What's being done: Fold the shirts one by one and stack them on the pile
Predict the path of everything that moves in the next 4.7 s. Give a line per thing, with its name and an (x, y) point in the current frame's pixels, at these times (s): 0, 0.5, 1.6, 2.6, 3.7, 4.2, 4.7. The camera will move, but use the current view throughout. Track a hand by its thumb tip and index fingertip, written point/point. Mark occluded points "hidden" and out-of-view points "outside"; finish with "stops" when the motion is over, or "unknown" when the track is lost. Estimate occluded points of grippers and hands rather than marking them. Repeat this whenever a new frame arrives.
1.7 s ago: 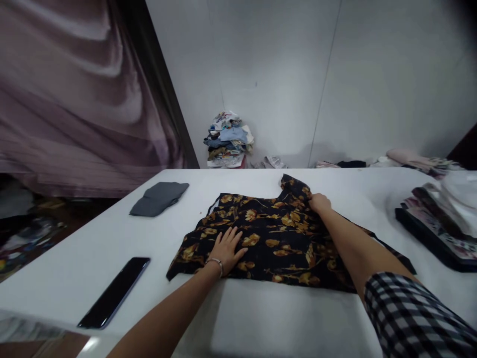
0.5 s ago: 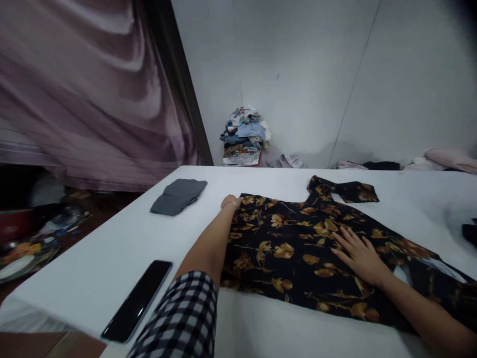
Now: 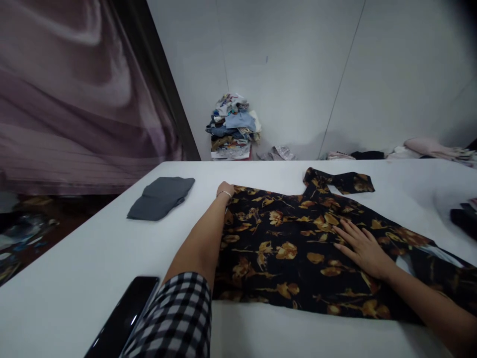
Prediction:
black shirt with gold floral print: (309, 251) (298, 252) (303, 247) hidden (325, 250) (319, 248) (317, 248)
left hand: (234, 187)/(231, 189) (239, 196)/(237, 190) (259, 223)/(254, 211) (258, 227)/(253, 213) (255, 194)/(255, 195) (252, 184)/(251, 184) (253, 183)/(252, 183)
right hand: (337, 246)/(333, 227) (336, 244)/(332, 227) (358, 202)/(359, 203) unknown

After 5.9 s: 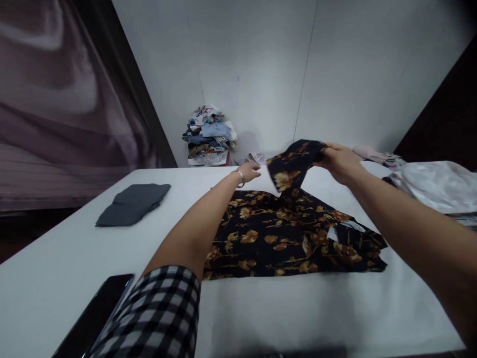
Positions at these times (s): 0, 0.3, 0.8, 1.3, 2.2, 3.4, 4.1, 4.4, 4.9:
black shirt with gold floral print: (283, 235) (282, 232) (276, 232) (279, 242) (282, 245) (263, 246) (270, 241) (272, 240) (283, 239)
left hand: (250, 177)/(248, 173) (230, 194)/(234, 188) (227, 184)/(228, 185) (216, 228)/(223, 228) (220, 237)/(227, 238) (238, 234)/(262, 227) (239, 244)/(237, 237) (239, 247)/(236, 240) (218, 234)/(223, 226)
right hand: (316, 151)/(314, 148) (335, 143)/(332, 139) (354, 139)/(341, 136) (414, 190)/(397, 184) outside (260, 191)/(253, 180) unknown

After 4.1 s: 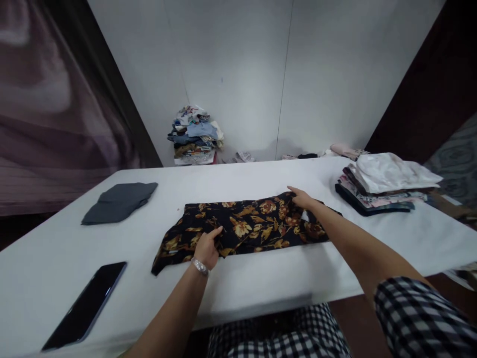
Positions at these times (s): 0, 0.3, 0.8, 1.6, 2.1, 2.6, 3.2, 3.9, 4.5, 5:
black shirt with gold floral print: (252, 226) (255, 225) (264, 222) (266, 227) (270, 227) (271, 226) (271, 227) (253, 224) stops
left hand: (223, 227)/(222, 222) (223, 229)/(220, 224) (205, 219)/(209, 214) (208, 250)/(206, 229) (194, 231)/(192, 233) (191, 211)/(189, 215) unknown

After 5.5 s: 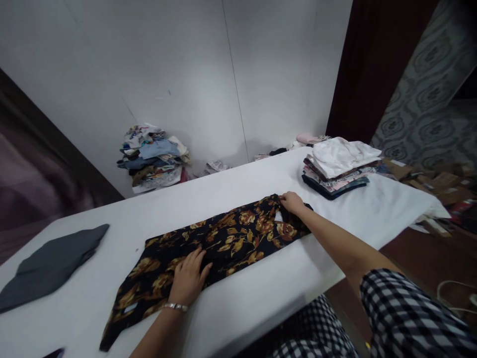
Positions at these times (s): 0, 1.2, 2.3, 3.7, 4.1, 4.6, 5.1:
left hand: (208, 263)/(206, 252) (207, 262)/(206, 252) (269, 200)/(269, 199) (243, 241)/(240, 228) (291, 250)/(288, 233) (292, 251)/(288, 234) (291, 247)/(287, 232)
right hand: (281, 199)/(281, 200) (279, 204)/(273, 195) (289, 204)/(279, 199) (288, 199)/(283, 197) (295, 235)/(287, 234) (296, 209)/(293, 206) (318, 229)/(307, 228)

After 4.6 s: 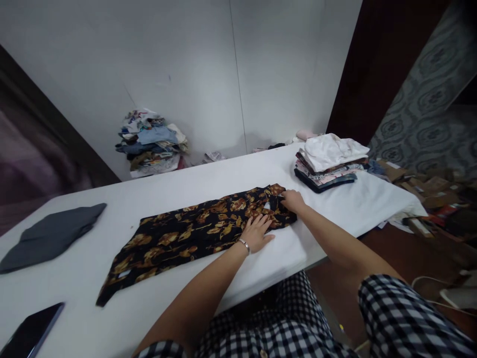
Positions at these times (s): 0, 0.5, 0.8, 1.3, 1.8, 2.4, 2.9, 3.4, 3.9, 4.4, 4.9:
black shirt with gold floral print: (212, 225) (216, 225) (217, 227) (217, 227) (228, 225) (238, 222) (231, 224) (225, 228) (238, 224) (246, 219) (245, 219)
left hand: (274, 236)/(273, 221) (273, 232)/(272, 220) (280, 230)/(279, 217) (247, 225)/(246, 214) (131, 257)/(125, 259) (141, 241)/(134, 252) (139, 240)/(140, 248) (142, 230)/(142, 228) (204, 205)/(204, 204) (182, 229)/(182, 234) (191, 232)/(189, 234)
right hand: (282, 200)/(281, 197) (300, 218)/(291, 217) (294, 214)/(289, 206) (278, 223)/(275, 209) (259, 231)/(255, 217) (193, 250)/(196, 234) (177, 236)/(182, 220) (174, 245)/(179, 231) (217, 211)/(209, 215) (207, 219)/(210, 200) (201, 240)/(201, 225)

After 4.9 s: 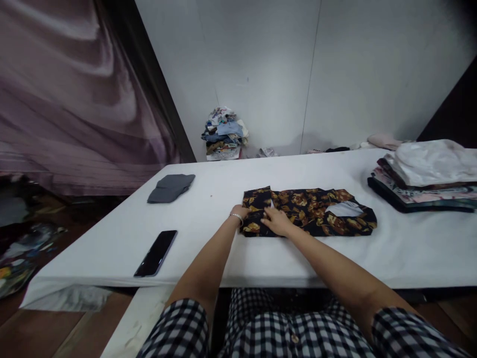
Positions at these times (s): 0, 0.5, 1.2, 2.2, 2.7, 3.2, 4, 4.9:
black shirt with gold floral print: (307, 213) (304, 214) (323, 211) (319, 211) (319, 211) (298, 219) (293, 224) (295, 228)
left hand: (254, 210)/(251, 211) (249, 210)/(249, 209) (306, 189)/(299, 185) (282, 211)/(278, 210) (286, 207)/(282, 209) (272, 225)/(268, 224) (269, 232)/(262, 237) unknown
right hand: (264, 219)/(264, 207) (262, 210)/(264, 200) (323, 197)/(307, 199) (305, 223)/(308, 214) (324, 223)/(324, 222) (306, 232)/(303, 226) (306, 241)/(306, 237) (337, 211)/(345, 205)

